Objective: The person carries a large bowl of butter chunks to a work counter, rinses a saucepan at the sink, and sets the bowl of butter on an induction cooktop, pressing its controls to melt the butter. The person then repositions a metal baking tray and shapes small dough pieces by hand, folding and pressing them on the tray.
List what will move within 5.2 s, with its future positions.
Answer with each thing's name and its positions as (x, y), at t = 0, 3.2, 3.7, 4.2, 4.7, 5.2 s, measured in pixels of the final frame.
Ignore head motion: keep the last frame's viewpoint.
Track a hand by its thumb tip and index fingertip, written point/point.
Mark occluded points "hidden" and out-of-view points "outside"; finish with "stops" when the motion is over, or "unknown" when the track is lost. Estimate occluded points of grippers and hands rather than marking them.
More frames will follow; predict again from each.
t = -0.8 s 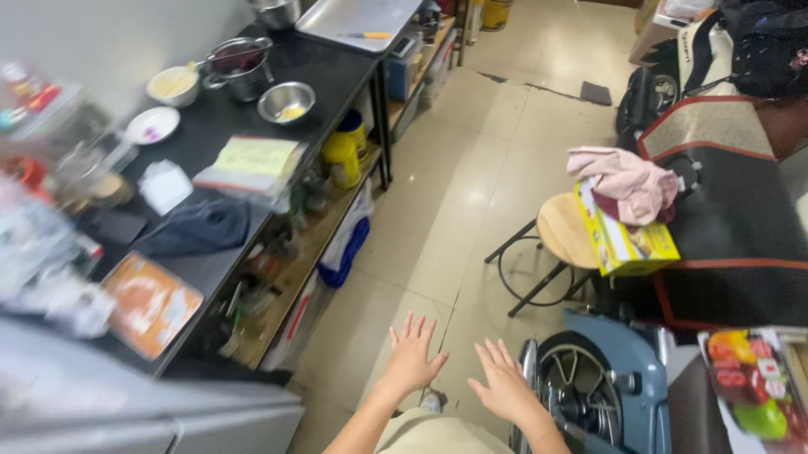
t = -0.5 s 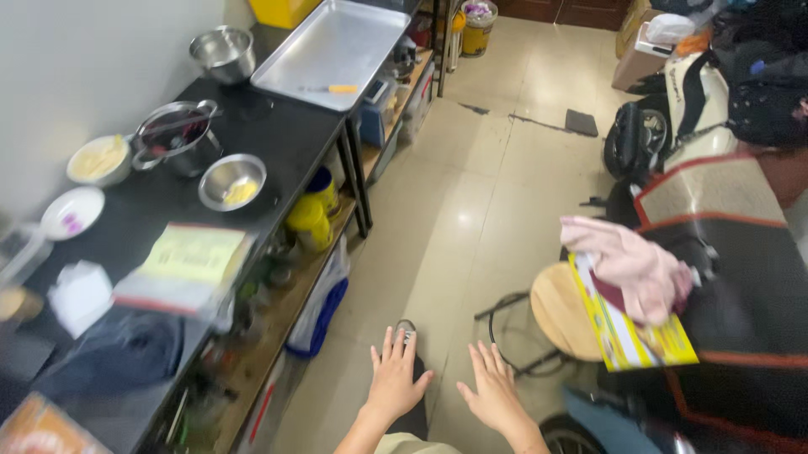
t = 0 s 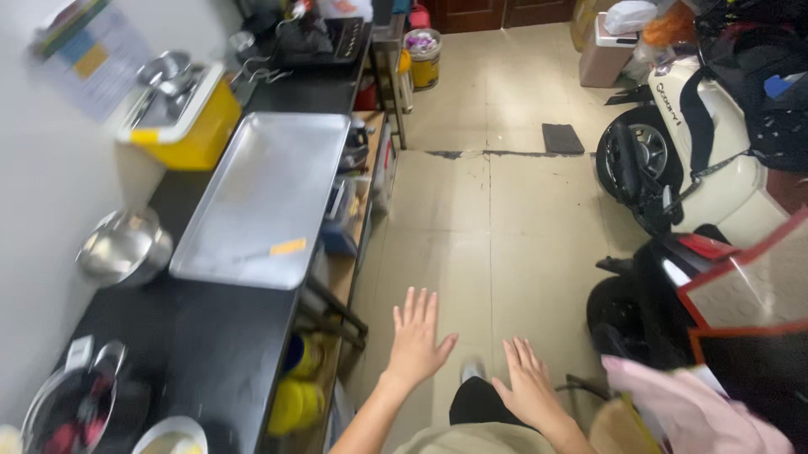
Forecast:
right hand: (494, 380)/(508, 338) outside outside outside outside outside

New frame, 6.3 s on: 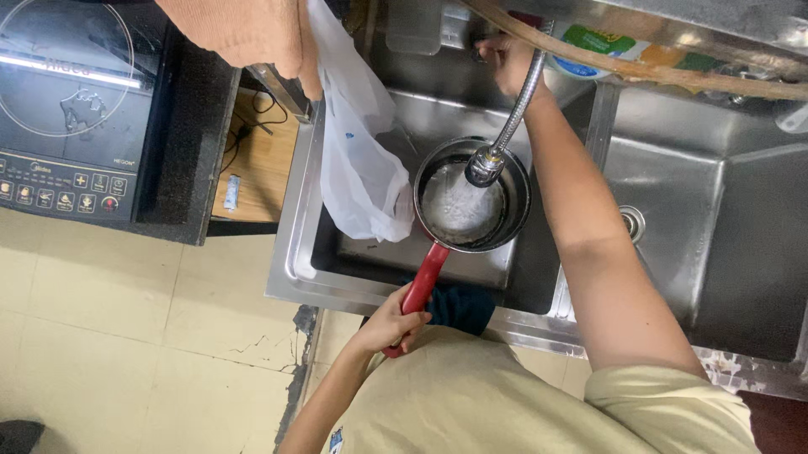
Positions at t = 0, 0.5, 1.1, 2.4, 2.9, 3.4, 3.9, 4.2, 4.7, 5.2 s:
red saucepan with red handle: (471, 197) (469, 200) (468, 204) (463, 200) (464, 222) (461, 259) (357, 336) (190, 343) outside outside
left hand: (429, 318)/(429, 300) (427, 323)/(428, 304) (421, 328)/(426, 308) (418, 328)/(422, 308) (411, 344)/(416, 324) (401, 370)/(410, 349) outside/(359, 438) outside/(251, 451) outside outside
right hand: (484, 44)/(477, 43) (482, 44)/(474, 42) (486, 50)/(477, 44) (485, 50)/(480, 46) (493, 64)/(486, 61) (513, 45)/(516, 42) (516, 221)/(521, 242) (343, 293)/(336, 289) (123, 349)/(133, 344) (1, 280)/outside

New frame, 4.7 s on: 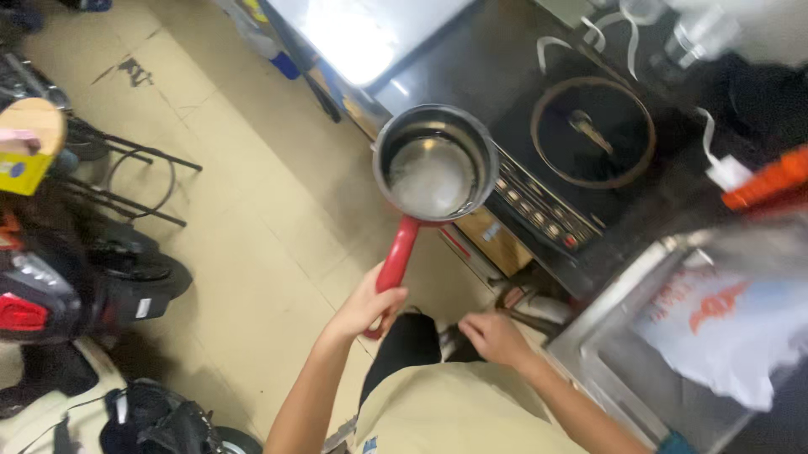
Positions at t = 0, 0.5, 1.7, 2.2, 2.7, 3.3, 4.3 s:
red saucepan with red handle: (434, 164) (447, 58) (485, 63) stops
steel bowl of butter chunks: hidden hidden outside outside outside outside (600, 177)
left hand: (404, 293)/(405, 274) (412, 158)/(414, 149) outside outside outside outside (418, 198)/(429, 191)
right hand: (462, 327)/(463, 327) (432, 232)/(428, 227) (326, 117)/(333, 122) unknown

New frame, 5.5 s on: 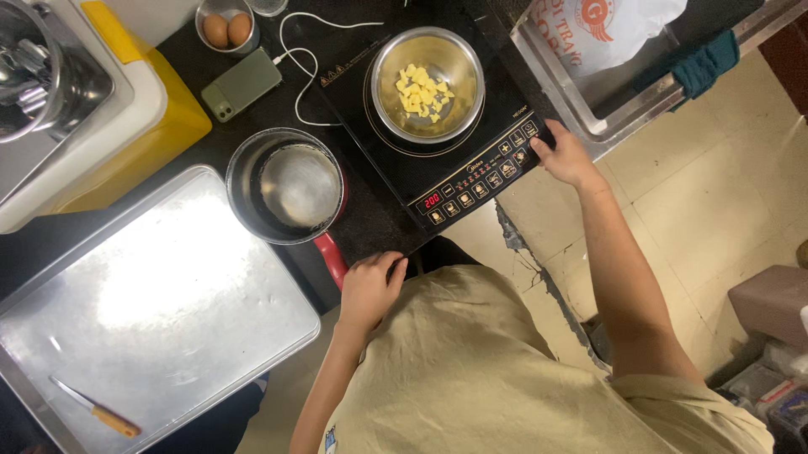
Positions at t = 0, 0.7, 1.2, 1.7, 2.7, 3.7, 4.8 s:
left hand: (405, 262)/(398, 259) (419, 277)/(401, 251) (432, 244)/(414, 212) (292, 92)/(281, 79) (380, 119)/(367, 97) (379, 134)/(362, 111) (396, 178)/(391, 160)
right hand: (534, 142)/(540, 127) (520, 124)/(539, 102) (531, 109)/(537, 94) (532, 113)/(537, 98) (531, 116)/(536, 100) (491, 172)/(543, 122) (436, 220)/(445, 187)

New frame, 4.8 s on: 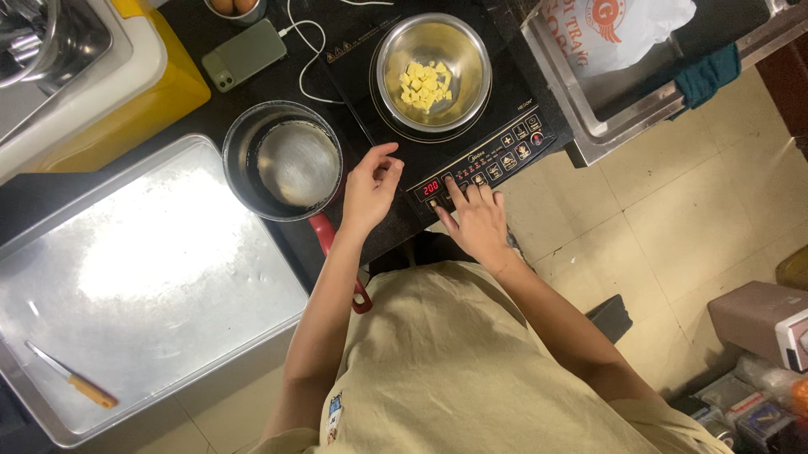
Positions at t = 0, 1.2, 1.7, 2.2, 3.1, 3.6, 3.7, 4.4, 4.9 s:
steel bowl of butter chunks: (434, 72) (434, 72) (448, 80) (450, 68) (420, 70) (429, 89) (450, 71) (459, 65) (430, 46)
left hand: (400, 164)/(396, 146) (393, 165)/(390, 150) (376, 187)/(378, 220) (381, 190)/(389, 214) (383, 193)/(390, 214) (379, 202)/(387, 223) (378, 206)/(387, 228) (400, 214)/(406, 235) (400, 212)/(407, 234)
right hand: (437, 211)/(449, 178) (479, 122)/(475, 125) (491, 98)/(484, 96) (490, 88)/(482, 97) (472, 91)/(465, 98) (474, 94)/(466, 101) (485, 87)/(477, 94) (494, 77)/(491, 84) (479, 70)/(473, 76)

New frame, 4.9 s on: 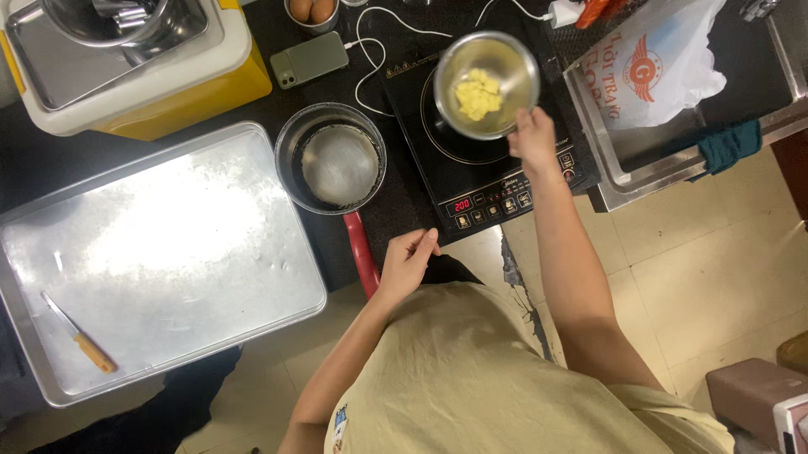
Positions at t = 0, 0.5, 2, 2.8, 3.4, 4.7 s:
steel bowl of butter chunks: (486, 86) (483, 109) (491, 76) stops
small knife with orange handle: (78, 334) (78, 334) (78, 334) (78, 334) (60, 304) (274, 183)
left hand: (434, 232)/(436, 254) (432, 229)/(434, 252) (429, 231)/(432, 250) (99, 297)/(98, 294) (63, 307)/(57, 311) (287, 194)/(280, 185)
right hand: (525, 114)/(518, 119) (522, 117)/(518, 124) (589, 127)/(584, 139) (456, 73)/(459, 89) (363, 156)/(373, 162) (343, 198)/(341, 198)

